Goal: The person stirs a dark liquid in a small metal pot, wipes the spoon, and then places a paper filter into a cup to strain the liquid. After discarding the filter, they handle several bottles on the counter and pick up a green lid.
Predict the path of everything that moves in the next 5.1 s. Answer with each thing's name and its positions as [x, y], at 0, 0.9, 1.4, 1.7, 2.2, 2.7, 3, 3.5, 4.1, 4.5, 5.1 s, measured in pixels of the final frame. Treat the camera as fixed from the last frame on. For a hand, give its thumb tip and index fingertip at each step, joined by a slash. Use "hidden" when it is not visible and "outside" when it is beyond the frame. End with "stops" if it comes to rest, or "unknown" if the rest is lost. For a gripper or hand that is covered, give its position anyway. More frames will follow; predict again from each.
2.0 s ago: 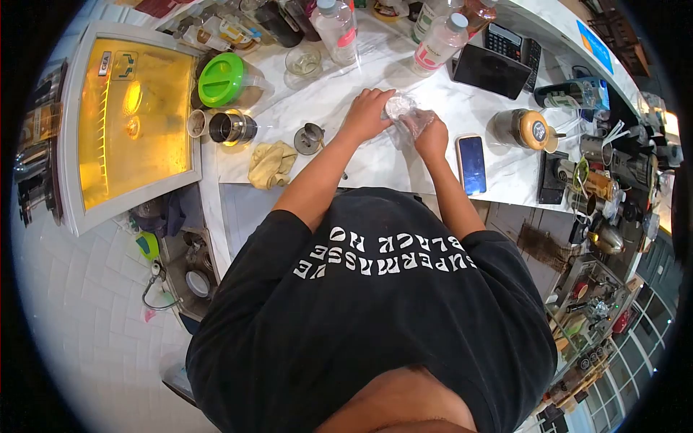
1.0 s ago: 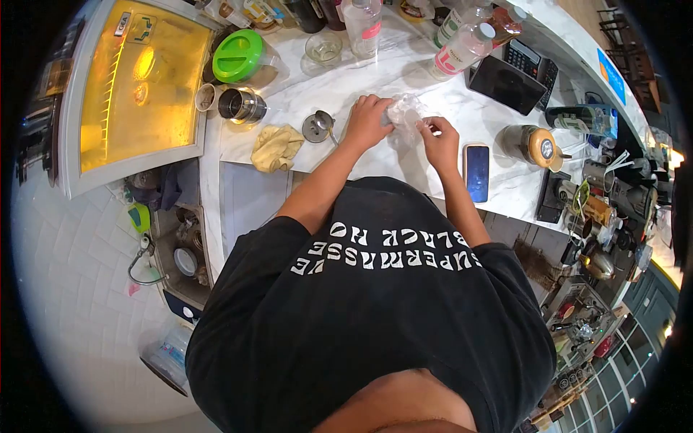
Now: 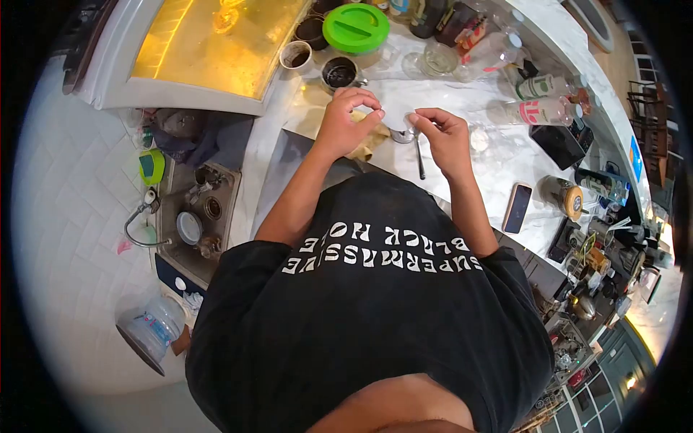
round white paper filter: [412, 119] [340, 78] stops
clear plastic bag of paper filters: [478, 139] [478, 139] [478, 139] [478, 139] [479, 136] [476, 138] [488, 113] [497, 62] [511, 69] [527, 74] hidden
clear bottle with red-pink label: [489, 55] [489, 55] [489, 55] [489, 55] [489, 55] [489, 55] [489, 55] [489, 55] [489, 55] [489, 55] [505, 51]
clear bottle with pink and white label: [541, 113] [541, 113] [541, 113] [541, 113] [541, 113] [541, 113] [541, 113] [541, 113] [541, 113] [544, 110] [528, 74]
left hand: [381, 117]/[377, 112] [312, 84]/[307, 69] [318, 86]/[314, 71] [315, 91]/[310, 76] [345, 135]/[345, 120] [454, 147]/[458, 134] [462, 144]/[463, 131] [447, 145]/[447, 132] [456, 143]/[458, 129] [491, 81]/[482, 45] [517, 70]/[503, 34]
right hand: [412, 115]/[411, 113] [349, 76]/[355, 73] [348, 77]/[351, 72] [352, 73]/[357, 65] [471, 137]/[479, 136] [469, 151]/[488, 130] [476, 120]/[491, 109] [486, 69]/[497, 61] [494, 76]/[503, 65] [530, 125]/[549, 129] [513, 82]/[533, 87]

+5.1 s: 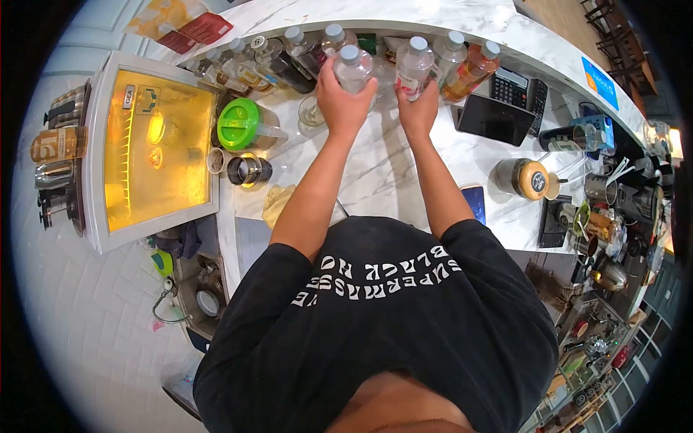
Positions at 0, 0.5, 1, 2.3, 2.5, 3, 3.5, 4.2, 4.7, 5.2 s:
clear bottle with red-pink label: [353, 70] [373, 64] [376, 63] [381, 67] stops
metal spoon: [341, 207] [341, 207] [341, 207] [341, 207] [341, 207] [341, 207] [341, 207] [335, 192] [238, 178] [229, 177]
left hand: [373, 81]/[336, 58] [389, 76]/[354, 50] [381, 91]/[360, 80] [373, 146]/[360, 131] [340, 184]/[330, 172] [250, 204]/[243, 197] [244, 194]/[233, 181] [262, 196]/[251, 184] [261, 192]/[247, 180] [261, 192]/[247, 179]
right hand: [397, 88]/[425, 78] [403, 95]/[426, 83] [408, 99]/[425, 88] [405, 131]/[415, 124] [386, 150]/[392, 141] [334, 155]/[342, 145] [291, 168]/[299, 161] [340, 204]/[346, 203] [254, 184]/[257, 180] [238, 178]/[239, 176]

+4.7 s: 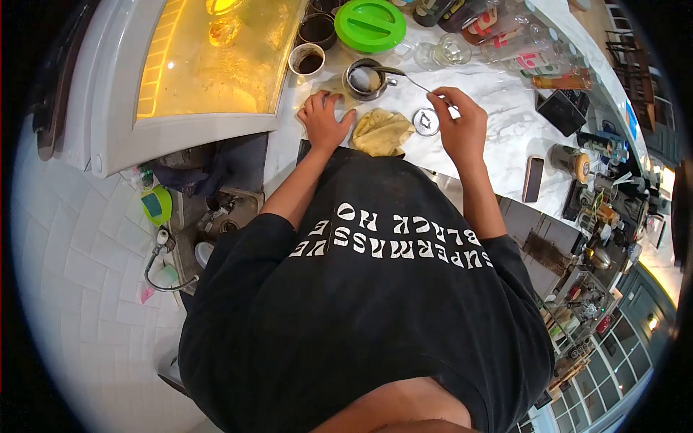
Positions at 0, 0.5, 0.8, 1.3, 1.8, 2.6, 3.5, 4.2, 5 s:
metal spoon: [415, 82] [379, 77] [378, 75] [377, 74] [380, 75] [460, 126] [448, 124] stops
left hand: [353, 112]/[339, 95] [353, 113]/[338, 94] [353, 113]/[338, 94] [353, 113]/[338, 94] [354, 113]/[340, 94] [350, 127]/[336, 111] [353, 141]/[338, 132] [354, 136]/[337, 127] [353, 125]/[345, 112]
right hand: [431, 97]/[436, 94] [385, 84]/[387, 81] [384, 81]/[385, 78] [383, 79]/[383, 74] [386, 78]/[385, 73] [481, 131]/[473, 128] [472, 124]/[466, 127] [494, 135]/[496, 133] [465, 136]/[465, 122]

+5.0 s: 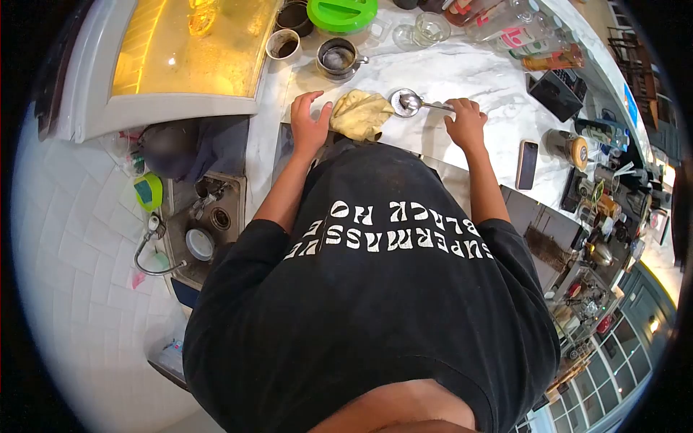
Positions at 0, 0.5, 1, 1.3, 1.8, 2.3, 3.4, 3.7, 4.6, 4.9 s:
metal spoon: [429, 105] [426, 106] [433, 106] [446, 104] [448, 111] [464, 100] [451, 96] [449, 98] [419, 110] [420, 111]
perforated metal press disc: [404, 103] [404, 103] [404, 103] [404, 103] [409, 102] [405, 85] [337, 57] stops
left hand: [329, 105]/[320, 94] [334, 106]/[326, 95] [338, 108]/[331, 97] [395, 110]/[392, 97] [406, 97]/[395, 92] [404, 88]/[394, 85] [355, 79]/[344, 71] [412, 125]/[409, 113] [322, 116]/[316, 108] [313, 99]/[304, 85]
right hand: [449, 116]/[448, 102] [440, 117]/[439, 110] [445, 117]/[446, 113] [454, 116]/[453, 112] [458, 123]/[457, 119] [475, 116]/[475, 112] [461, 111]/[461, 107] [462, 113]/[463, 110] [428, 123]/[429, 115] [427, 124]/[429, 115]

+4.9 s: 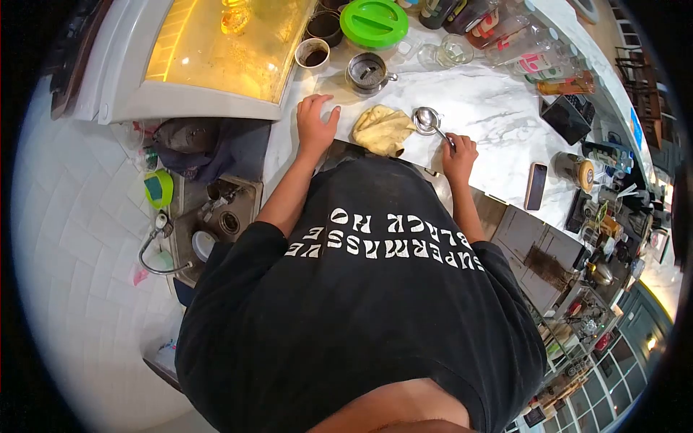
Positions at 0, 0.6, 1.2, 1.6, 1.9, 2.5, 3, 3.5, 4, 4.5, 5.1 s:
metal spoon: [439, 130] [438, 128] [438, 128] [447, 130] [463, 157] [458, 189] [464, 215] [416, 206] [413, 203] [443, 194] [466, 173]
paper cup of coffee grounds: [313, 54] [312, 56] [316, 70] [375, 130] [413, 155] [428, 179] [427, 187] [393, 188] [400, 188] [426, 183] [444, 171]
left hand: [338, 111]/[330, 95] [335, 72]/[299, 56] [337, 80]/[306, 64] [378, 142]/[357, 115] [407, 158]/[395, 129] [410, 183]/[415, 149] [417, 189]/[421, 155] [391, 182]/[389, 148] [396, 182]/[398, 150] [412, 181]/[420, 148] [428, 171]/[432, 138]
right hand: [445, 143]/[448, 134] [442, 143]/[448, 130] [443, 141]/[450, 131] [453, 142]/[455, 138] [475, 175]/[478, 170] [464, 200]/[465, 194] [467, 223]/[471, 222] [417, 211]/[418, 211] [413, 208]/[414, 205] [445, 196]/[445, 192] [479, 177]/[469, 170]

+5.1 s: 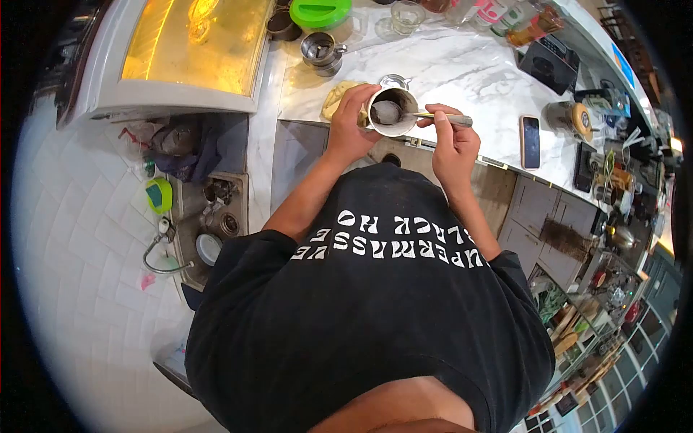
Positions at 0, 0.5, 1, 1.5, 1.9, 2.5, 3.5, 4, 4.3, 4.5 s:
metal spoon: [423, 115] [395, 82] [370, 45] [325, 43] [323, 43] [310, 46] [310, 47] [338, 35] [323, 44] [322, 45]
paper cup of coffee grounds: [391, 111] [352, 92] [307, 82] [287, 89] [291, 79] [291, 68] [286, 62] [282, 78] stops
left hand: [389, 126]/[379, 87] [356, 114]/[334, 76] [314, 100]/[293, 75] [294, 106]/[274, 84] [295, 97]/[277, 74] [295, 85]/[275, 59] [291, 82]/[266, 53] [290, 94]/[269, 74] [288, 98]/[268, 77] [290, 100]/[271, 77]
right hand: [437, 115]/[427, 111] [416, 76]/[409, 70] [395, 39]/[388, 35] [331, 45]/[327, 37] [331, 55]/[321, 46] [326, 49]/[317, 47] [324, 39]/[320, 40] [345, 39]/[341, 34] [331, 52]/[324, 45] [332, 52]/[324, 45]

